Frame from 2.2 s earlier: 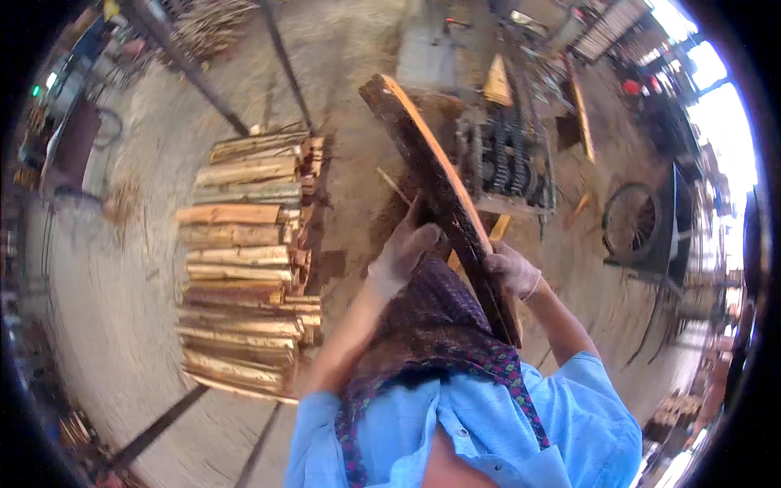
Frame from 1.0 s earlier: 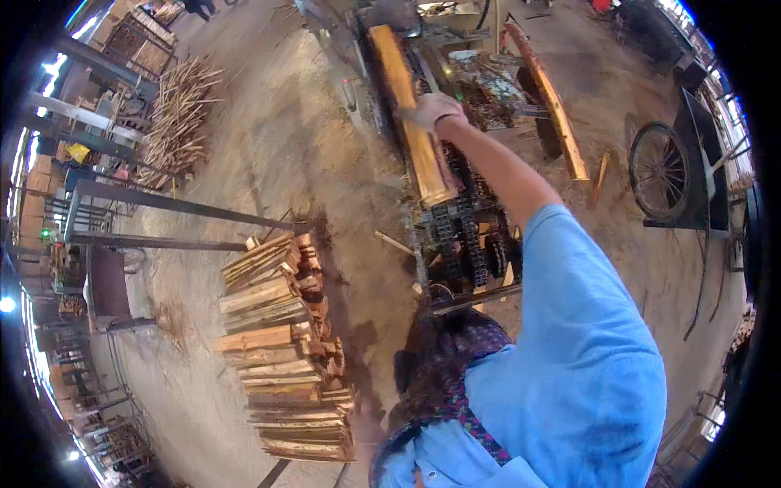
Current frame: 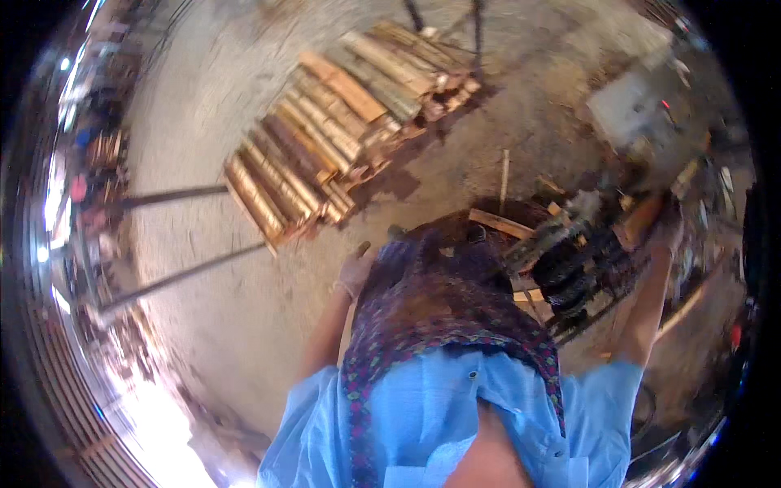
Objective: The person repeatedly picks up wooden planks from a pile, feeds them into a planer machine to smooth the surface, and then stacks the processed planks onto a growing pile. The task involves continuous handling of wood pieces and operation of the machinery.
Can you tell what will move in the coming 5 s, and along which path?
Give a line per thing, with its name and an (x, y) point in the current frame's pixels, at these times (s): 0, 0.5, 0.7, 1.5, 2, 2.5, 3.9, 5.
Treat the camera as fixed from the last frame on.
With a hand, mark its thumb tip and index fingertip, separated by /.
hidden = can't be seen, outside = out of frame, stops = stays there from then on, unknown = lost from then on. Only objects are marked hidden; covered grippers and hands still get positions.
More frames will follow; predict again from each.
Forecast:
bark-edged plank bundle with orange face: (659, 205) hidden hidden hidden hidden hidden (688, 217) hidden
pale bark-edged plank bundle: hidden (305, 174) (305, 174) (294, 174) (281, 170) (291, 193) (543, 297) (646, 192)
left hand: (375, 250)/(367, 243) (336, 234)/(325, 236) (325, 208)/(306, 216) (334, 196)/(308, 204) (318, 198)/(305, 198) (318, 230)/(319, 227) (524, 281)/(545, 266) (352, 261)/(350, 256)
right hand: (665, 199)/(666, 199) (504, 219)/(526, 190) (388, 235)/(403, 210) (348, 222)/(366, 208) (321, 205)/(337, 191) (325, 224)/(335, 221) (532, 322)/(562, 295) (659, 174)/(656, 188)

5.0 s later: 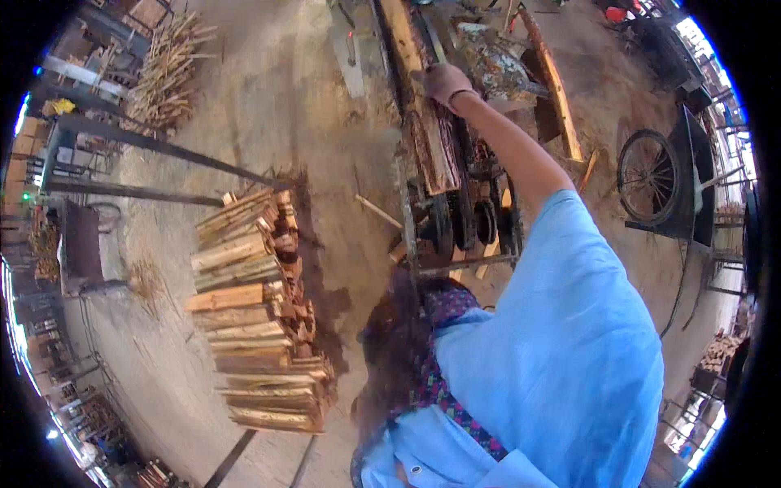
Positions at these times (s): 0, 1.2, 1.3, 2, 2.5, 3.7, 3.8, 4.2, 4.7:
light yellow plank bundle: hidden (268, 427) (268, 427) (273, 429) (275, 426) (295, 422) stops
left hand: (356, 387)/(352, 385) (307, 416)/(309, 425) (306, 417)/(309, 427) (282, 418)/(285, 429) (287, 417)/(290, 428) (304, 418)/(306, 409) (304, 418)/(306, 411) (303, 407)/(302, 419) (297, 410)/(299, 414)
right hand: (413, 74)/(428, 81) (344, 365)/(346, 353) (340, 373)/(341, 361) (301, 415)/(298, 399) (297, 422)/(296, 406) (300, 411)/(283, 385) (302, 406)/(285, 379) (304, 405)/(298, 382) (304, 410)/(304, 393)

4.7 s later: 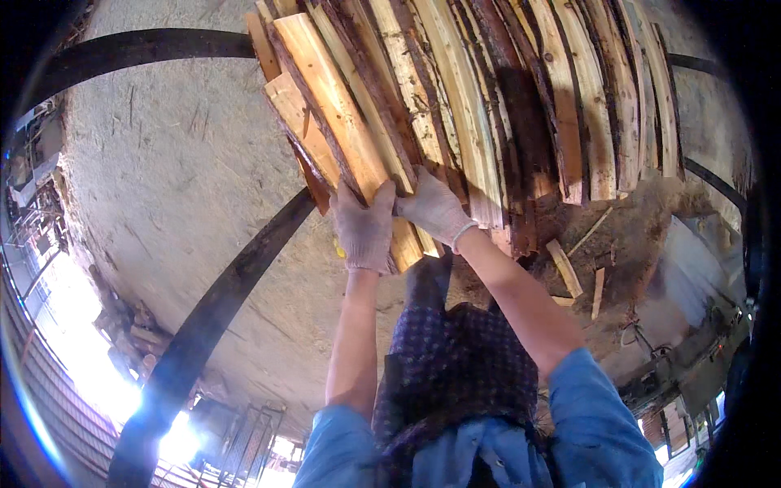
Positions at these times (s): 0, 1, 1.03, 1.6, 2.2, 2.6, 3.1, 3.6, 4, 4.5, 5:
wide yellow plank bundle: (356, 132) (559, 225) (567, 233) (692, 371) (690, 438) (656, 468) (659, 435) (692, 371) stops
left hand: (388, 188)/(357, 176) (516, 278)/(512, 244) (532, 286)/(528, 251) (651, 417)/(653, 380) (643, 472)/(673, 449) (624, 479)/(648, 457) (631, 389)/(636, 366) (543, 365)/(555, 345) (609, 371)/(608, 352) (617, 373)/(613, 355) (599, 392)/(611, 374)
right hand: (388, 200)/(411, 176) (557, 299)/(547, 277) (561, 307)/(552, 284) (662, 414)/(668, 368) (669, 441)/(674, 406) (644, 467)/(654, 448) (666, 431)/(656, 419) (698, 367)/(686, 366) (697, 365)/(692, 365) (695, 371)/(686, 370) (697, 376)/(692, 375)

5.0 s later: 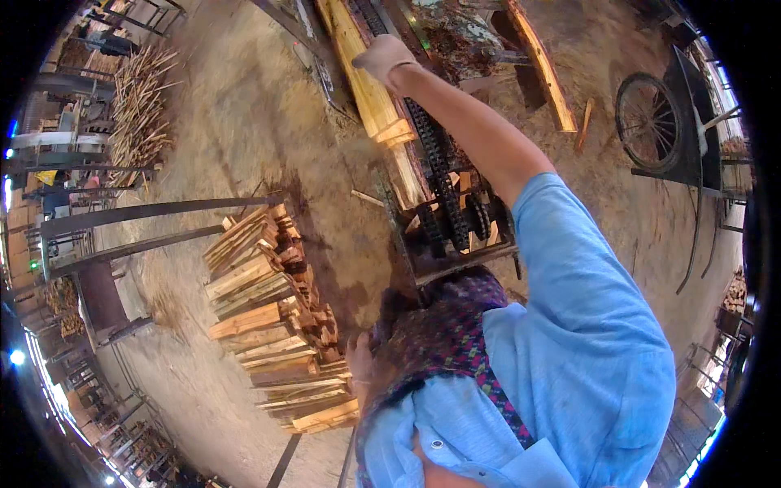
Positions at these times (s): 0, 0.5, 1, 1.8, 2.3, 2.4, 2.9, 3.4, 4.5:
orange-tan plank bundle: (326, 415) (326, 415) (326, 415) (326, 415) (326, 415) (324, 415) (315, 429) (329, 425) (316, 414)
light yellow plank bundle: (325, 429) (325, 429) (325, 429) (325, 429) (325, 430) (322, 430) (313, 445) (323, 444) (304, 454)
left hand: (385, 343)/(370, 334) (377, 344)/(368, 336) (386, 357)/(374, 349) (380, 390)/(379, 392) (360, 400)/(367, 398) (361, 398)/(367, 396) (352, 418)/(356, 419) (349, 424)/(350, 411) (349, 426)/(348, 417)
right hand: (357, 61)/(376, 54) (352, 65)/(365, 45) (355, 62)/(379, 54) (374, 247)/(362, 217) (368, 393)/(368, 377) (363, 394)/(364, 375) (341, 408)/(352, 408) (360, 407)/(369, 402) (343, 407)/(344, 394)

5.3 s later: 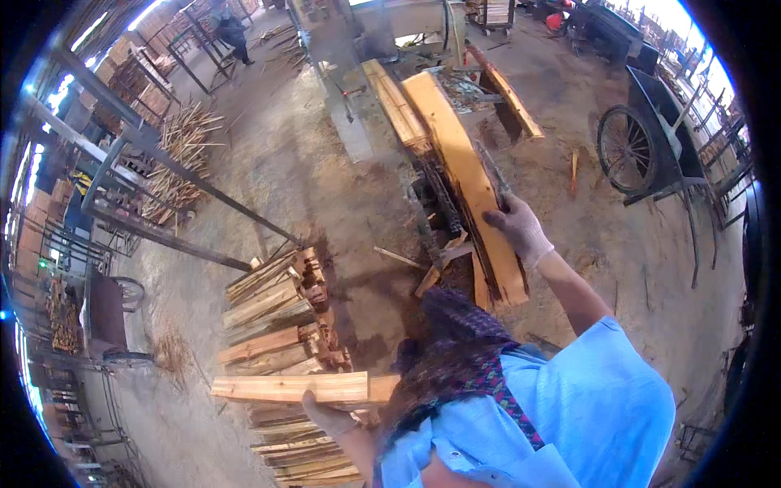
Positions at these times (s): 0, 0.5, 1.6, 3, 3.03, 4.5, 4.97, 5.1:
orange-tan plank bundle: (467, 183) (415, 100) (388, 94) (388, 94) (388, 94) hidden hidden hidden
light yellow plank bundle: (305, 388) (307, 390) (277, 225) (323, 188) (321, 186) (397, 92) (416, 123) (418, 122)
left hand: (308, 395)/(312, 380) (316, 391)/(314, 387) (335, 251)/(322, 249) (301, 219)/(313, 212) (302, 214)/(315, 206) (380, 365)/(379, 368) (407, 350)/(391, 355) (404, 355)/(392, 364)
right hand: (482, 212)/(483, 202) (417, 97)/(424, 103) (349, 216)/(333, 188) (342, 173)/(339, 176) (339, 173)/(337, 175) (386, 102)/(396, 88) (412, 115)/(410, 106) (426, 107)/(423, 98)

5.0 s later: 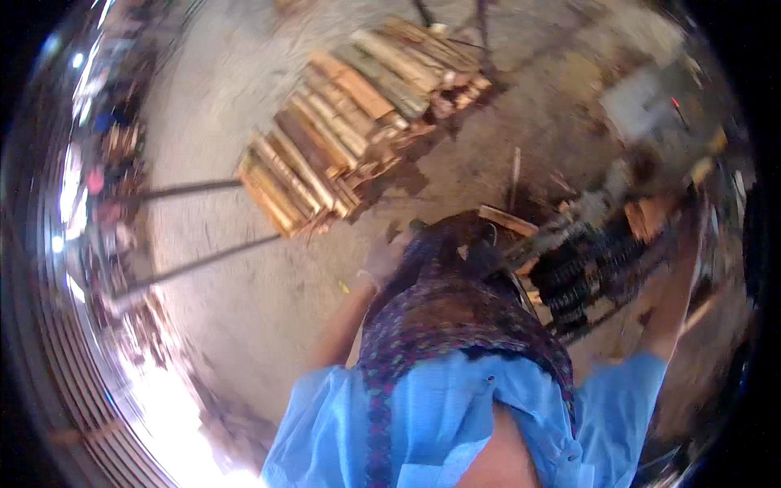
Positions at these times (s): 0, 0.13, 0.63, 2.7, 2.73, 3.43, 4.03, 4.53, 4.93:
thick reddish bark-edged plank bundle: hidden hidden (321, 162) (321, 162) (321, 162) (324, 172) (309, 171) (317, 187) (309, 182)
left hand: (403, 246)/(395, 228) (398, 242)/(388, 228) (331, 244)/(328, 245) (303, 200)/(300, 204) (304, 200)/(299, 206) (344, 194)/(326, 200) (322, 202)/(325, 195) (306, 178)/(318, 177) (307, 212)/(328, 200)
right hand: (667, 191)/(677, 186) (677, 214)/(687, 207) (484, 220)/(495, 196) (316, 202)/(317, 179) (321, 201)/(322, 178) (352, 202)/(363, 206) (314, 197)/(324, 190) (320, 221)/(329, 202) (336, 259)/(352, 219)

